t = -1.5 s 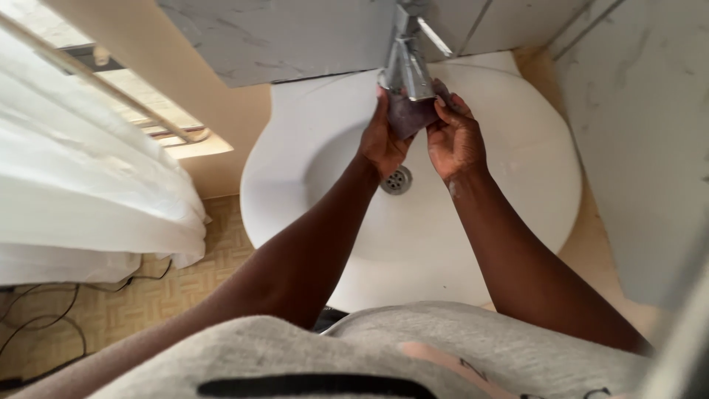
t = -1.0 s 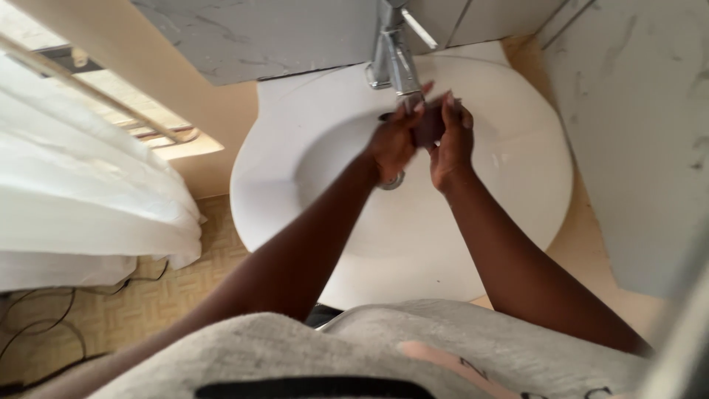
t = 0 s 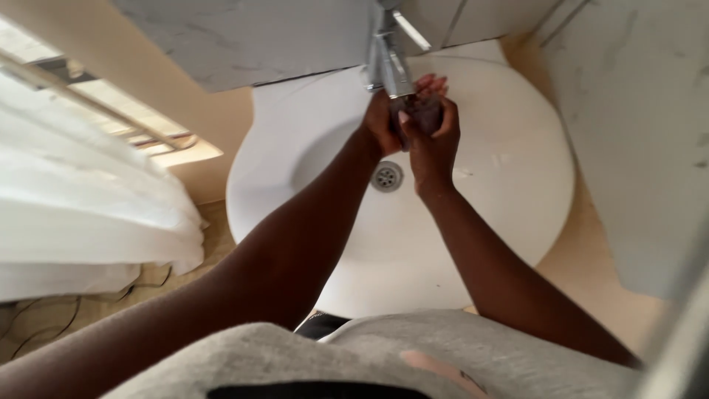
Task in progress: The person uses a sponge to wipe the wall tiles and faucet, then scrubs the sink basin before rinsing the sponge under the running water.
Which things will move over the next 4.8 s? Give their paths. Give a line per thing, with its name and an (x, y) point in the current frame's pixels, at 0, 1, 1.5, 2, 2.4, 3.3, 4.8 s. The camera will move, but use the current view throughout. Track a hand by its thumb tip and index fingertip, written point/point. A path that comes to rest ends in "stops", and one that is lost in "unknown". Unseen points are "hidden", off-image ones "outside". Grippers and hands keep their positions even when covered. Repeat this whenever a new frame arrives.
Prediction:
purple and green sponge: (421, 115) (397, 109) (426, 132) (403, 123) (398, 127) (403, 105) (403, 119)
left hand: (402, 80)/(431, 82) (392, 101)/(385, 106) (422, 98)/(418, 99) (355, 149)/(351, 138) (378, 134)/(396, 142) (399, 172)/(377, 142) (368, 174)/(381, 176)
right hand: (405, 115)/(425, 101) (417, 98)/(430, 80) (432, 102)/(424, 79) (401, 94)/(394, 81) (393, 89)/(398, 111) (401, 106)/(411, 60) (407, 94)/(407, 68)

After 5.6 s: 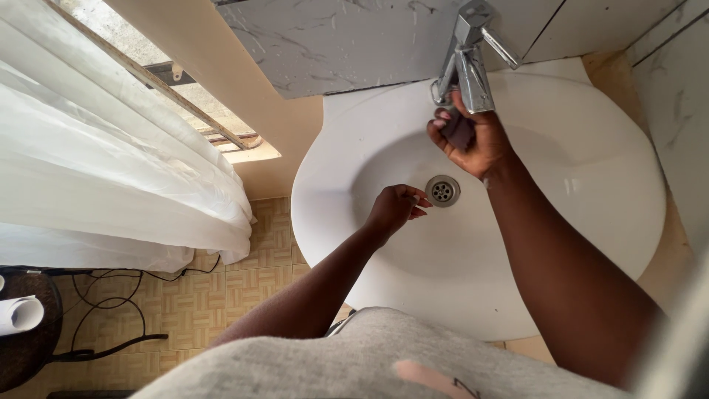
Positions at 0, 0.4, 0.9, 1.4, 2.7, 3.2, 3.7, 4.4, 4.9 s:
purple and green sponge: (455, 127) (465, 139) (454, 130) (463, 124) (458, 127) hidden hidden hidden hidden
chrome faucet lever: (501, 49) (501, 49) (501, 49) (501, 49) (501, 49) (501, 49) (501, 33) stops
left hand: (412, 194)/(424, 199) (412, 194)/(423, 200) (411, 199)/(422, 203) (414, 188)/(426, 193) (451, 174)/(447, 169) (524, 129)/(525, 101) (506, 96)/(518, 69) (454, 176)/(465, 135) (443, 198)/(444, 162)
right hand: (459, 91)/(451, 99) (465, 112)/(461, 98) (453, 85)/(459, 120) (498, 93)/(459, 89) (452, 87)/(457, 107) (473, 101)/(463, 107) (479, 103)/(481, 130) (528, 154)/(529, 179) (508, 197)/(503, 210)

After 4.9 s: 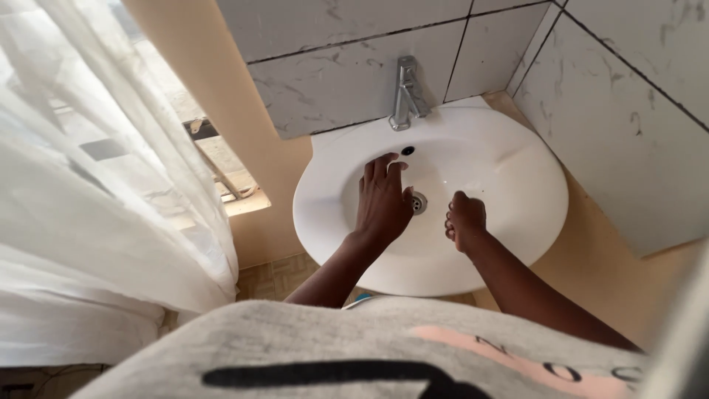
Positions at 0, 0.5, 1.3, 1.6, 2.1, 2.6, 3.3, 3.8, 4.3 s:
purple and green sponge: hidden hidden (444, 245) (404, 157) outside outside outside outside outside
left hand: (408, 193)/(402, 168) (406, 209)/(399, 186) (380, 203)/(381, 193) (368, 192)/(367, 186) (337, 173)/(339, 172) (316, 169)/(319, 168) (335, 172)/(337, 174) (338, 181)/(339, 183) (328, 192)/(329, 193)
right hand: (456, 200)/(455, 208) (448, 155)/(442, 169) (442, 221)/(448, 222) (403, 156)/(420, 133) (280, 30)/outside outside outside outside outside

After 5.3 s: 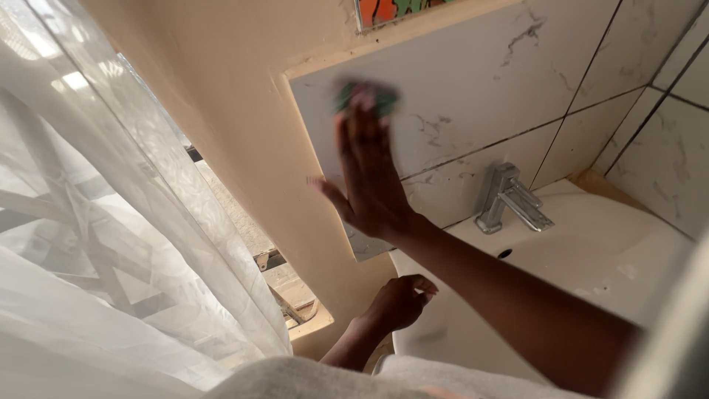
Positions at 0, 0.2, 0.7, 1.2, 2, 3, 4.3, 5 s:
purple and green sponge: (367, 98) (360, 129) (565, 63) (529, 139) (394, 182) (317, 162) (391, 158) (399, 231)
left hand: (425, 297)/(432, 293) (425, 297)/(433, 293) (435, 300)/(443, 300) (435, 307)/(443, 309) (414, 315)/(421, 316) (389, 328)/(396, 327) (396, 323)/(396, 323) (405, 323)/(408, 325)
right hand: (316, 183)/(345, 116) (345, 204)/(352, 148) (496, 91)/(548, 67) (552, 74)/(560, 116) (325, 165)/(336, 164) (316, 180)/(325, 150) (392, 162)/(390, 142) (409, 243)/(411, 218)

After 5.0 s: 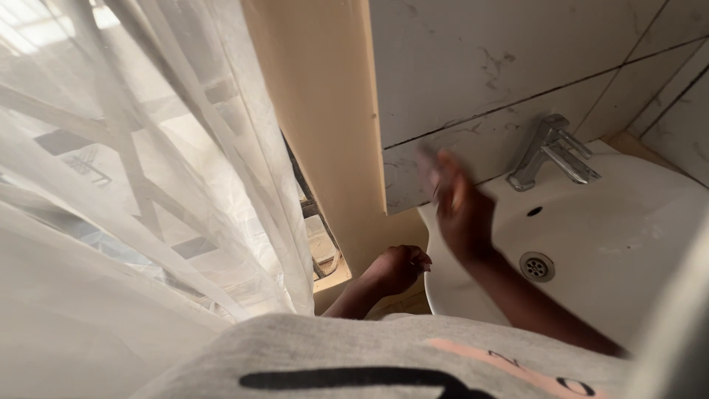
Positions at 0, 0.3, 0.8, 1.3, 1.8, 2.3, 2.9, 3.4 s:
purple and green sponge: (432, 168) (473, 170) (535, 216) (543, 208) (551, 200) (539, 197) (546, 199) (547, 181)
chrome faucet lever: (576, 144) (576, 144) (576, 144) (595, 115) (617, 119) stops
left hand: (424, 264)/(426, 266) (438, 262)/(443, 262) (526, 180)/(519, 148) (559, 171)/(549, 132) (502, 199)/(506, 190) (525, 203)/(527, 197) (497, 193)/(512, 195) (547, 173)/(542, 179)
right hand: (442, 180)/(446, 155) (487, 158)/(493, 151) (555, 187)/(530, 185) (561, 168)/(531, 158) (552, 181)/(534, 173) (538, 158)/(530, 179) (552, 168)/(547, 178) (560, 167)/(544, 176)

